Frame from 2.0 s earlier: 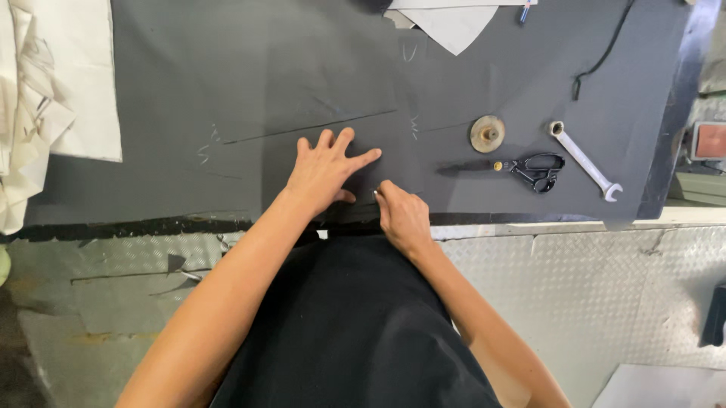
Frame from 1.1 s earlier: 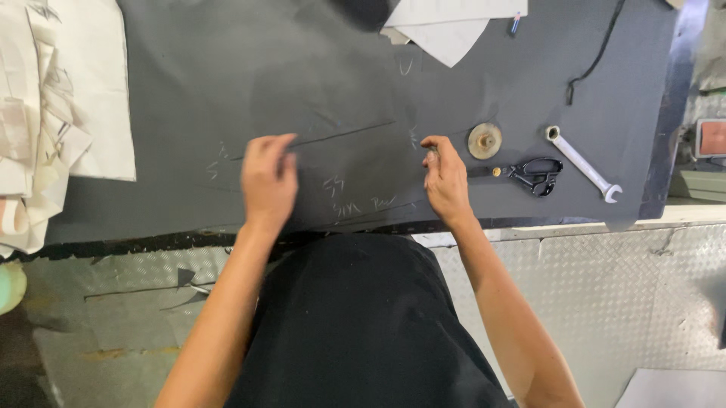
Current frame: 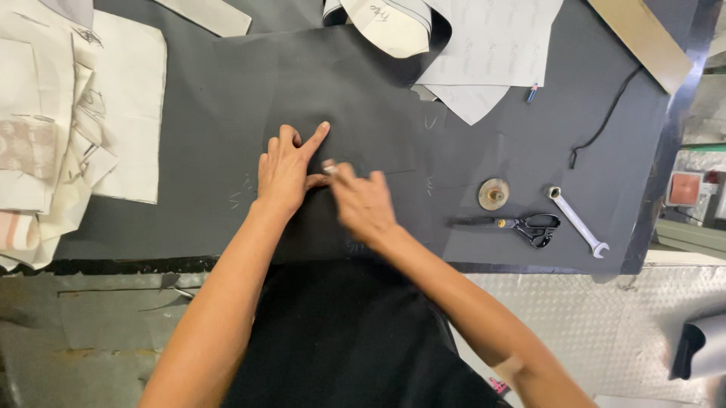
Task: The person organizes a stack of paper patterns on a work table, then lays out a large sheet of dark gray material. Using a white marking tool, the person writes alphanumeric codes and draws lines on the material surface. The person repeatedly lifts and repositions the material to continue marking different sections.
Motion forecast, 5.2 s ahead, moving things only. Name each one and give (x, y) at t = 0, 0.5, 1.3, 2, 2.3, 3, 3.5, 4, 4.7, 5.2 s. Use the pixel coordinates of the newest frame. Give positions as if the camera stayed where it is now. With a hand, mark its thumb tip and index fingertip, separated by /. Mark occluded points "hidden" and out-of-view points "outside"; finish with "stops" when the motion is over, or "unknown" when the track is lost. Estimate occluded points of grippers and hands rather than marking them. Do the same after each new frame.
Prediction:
white marking pencil: (330, 169) (362, 161) (353, 172) (325, 135) (329, 144) (337, 138) (366, 162) (387, 157) (347, 169) (331, 168)
left hand: (323, 182)/(326, 124) (321, 178)/(323, 119) (325, 177)/(325, 118) (319, 180)/(314, 109) stops
right hand: (347, 191)/(333, 159) (364, 187)/(348, 153) (367, 188)/(349, 152) (328, 137)/(334, 134) (329, 149)/(336, 149) (337, 141)/(341, 141) (361, 162)/(361, 159) (392, 157)/(384, 162) (345, 169)/(350, 166) (331, 174)/(337, 175)

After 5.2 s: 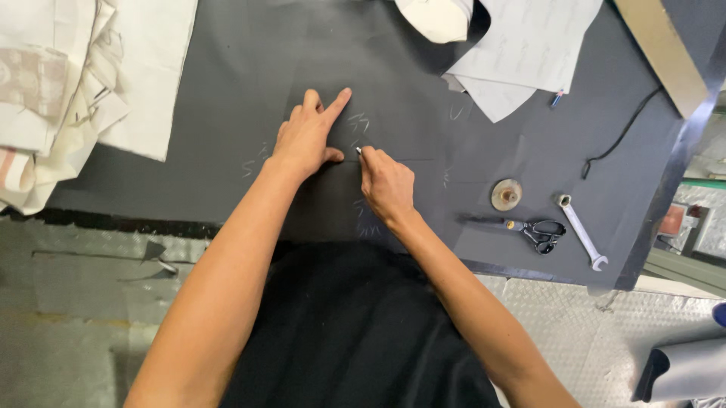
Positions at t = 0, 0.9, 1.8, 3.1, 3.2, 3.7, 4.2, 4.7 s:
white marking pencil: (360, 151) (369, 152) hidden (490, 188) (478, 189) (472, 195) (467, 201) (462, 207)
dark gray cut panel: (365, 82) (365, 82) (350, 75) (420, 174) stops
left hand: (338, 162)/(348, 90) (334, 163)/(344, 92) (299, 80)/(265, 57) (355, 77)/(350, 36) (377, 23)/outside outside outside outside
right hand: (359, 157)/(364, 159) (370, 157)/(376, 158) (422, 116)/(437, 119) (484, 190)/(491, 169) (472, 190)/(474, 173) (446, 208)/(436, 200) (453, 209)/(445, 197) (459, 211)/(448, 200)

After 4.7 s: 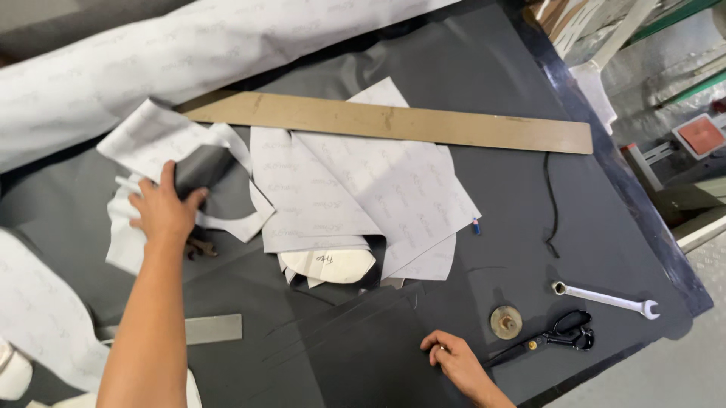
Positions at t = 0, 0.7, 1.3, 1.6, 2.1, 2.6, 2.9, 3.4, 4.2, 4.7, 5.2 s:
white marking pencil: (439, 348) (414, 303) (422, 342) (421, 336) (418, 345) hidden hidden hidden hidden hidden hidden
large curled white-backed gray scrap: (184, 161) (141, 188) (44, 133) (125, 157) (115, 175) stops
small white-backed scrap: (125, 227) (77, 247) (47, 203) stops
rounded cream pattern piece with handwriting: (329, 264) (329, 264) (329, 264) (329, 264) (329, 264) (329, 290) (327, 332) outside outside outside outside
left hand: (202, 196)/(171, 166) (204, 252)/(167, 200) (8, 146)/outside (136, 204)/(114, 165) (312, 247)/(318, 220) (292, 324)/(262, 305) outside/(330, 370) outside outside outside outside
right hand: (439, 355)/(424, 350) (402, 306)/(398, 296) (410, 339)/(407, 331) (408, 337)/(405, 328) (404, 344)/(400, 336) (371, 295)/(351, 272) (378, 375)/(360, 359) outside/(372, 373) outside outside outside

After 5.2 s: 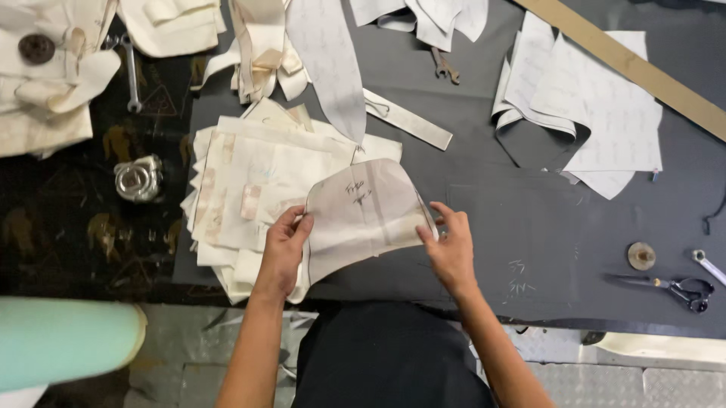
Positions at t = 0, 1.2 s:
rounded cream pattern piece with handwriting: (363, 215) (370, 195)
left hand: (311, 220)/(316, 211) (323, 214)/(321, 191)
right hand: (414, 232)/(425, 208) (420, 222)/(436, 178)

